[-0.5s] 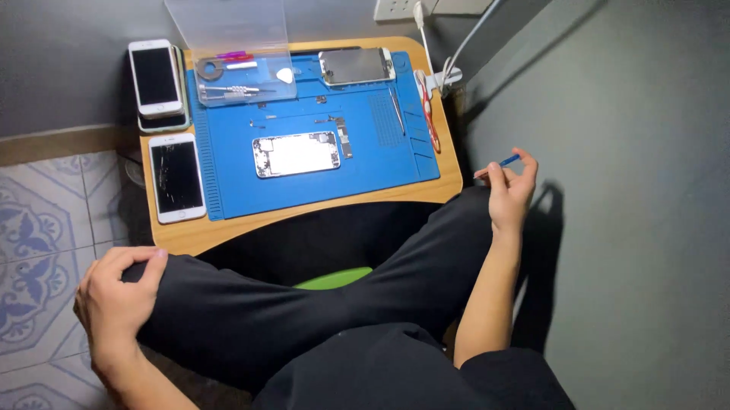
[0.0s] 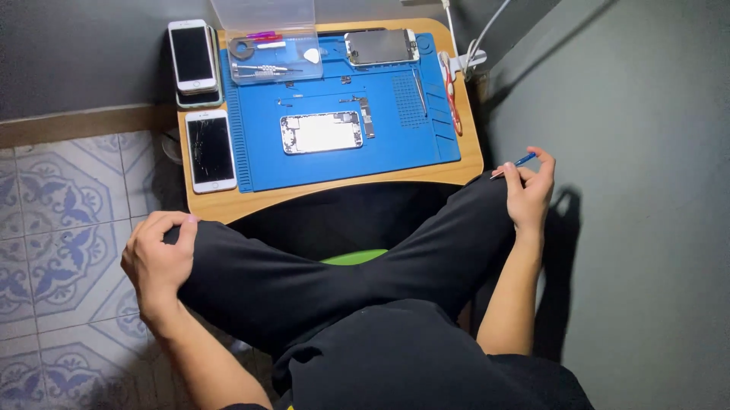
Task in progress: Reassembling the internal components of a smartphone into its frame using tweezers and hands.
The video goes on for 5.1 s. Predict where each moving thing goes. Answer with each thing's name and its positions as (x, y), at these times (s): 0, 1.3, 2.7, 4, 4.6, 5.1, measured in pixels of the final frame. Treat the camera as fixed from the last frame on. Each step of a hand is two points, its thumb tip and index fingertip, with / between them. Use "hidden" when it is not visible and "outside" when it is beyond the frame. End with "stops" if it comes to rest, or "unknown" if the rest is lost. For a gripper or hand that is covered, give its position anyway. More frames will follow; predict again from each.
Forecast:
small blue screwdriver: (518, 163) (366, 88) (338, 93) (332, 93) (333, 95) (326, 105)
left hand: (188, 217)/(191, 224) (329, 148)/(323, 126) (342, 146)/(328, 118) stops
right hand: (509, 161)/(527, 148) (355, 97)/(366, 71) (334, 98)/(330, 81) (331, 99)/(323, 81) (332, 100)/(323, 84) (328, 101)/(319, 95)

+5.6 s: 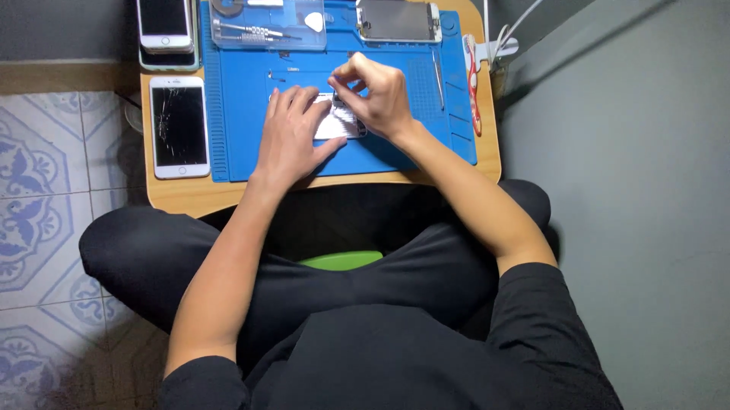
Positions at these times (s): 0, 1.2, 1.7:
right hand: (329, 84)/(340, 86) (333, 80)/(330, 71) (336, 81)/(327, 68)

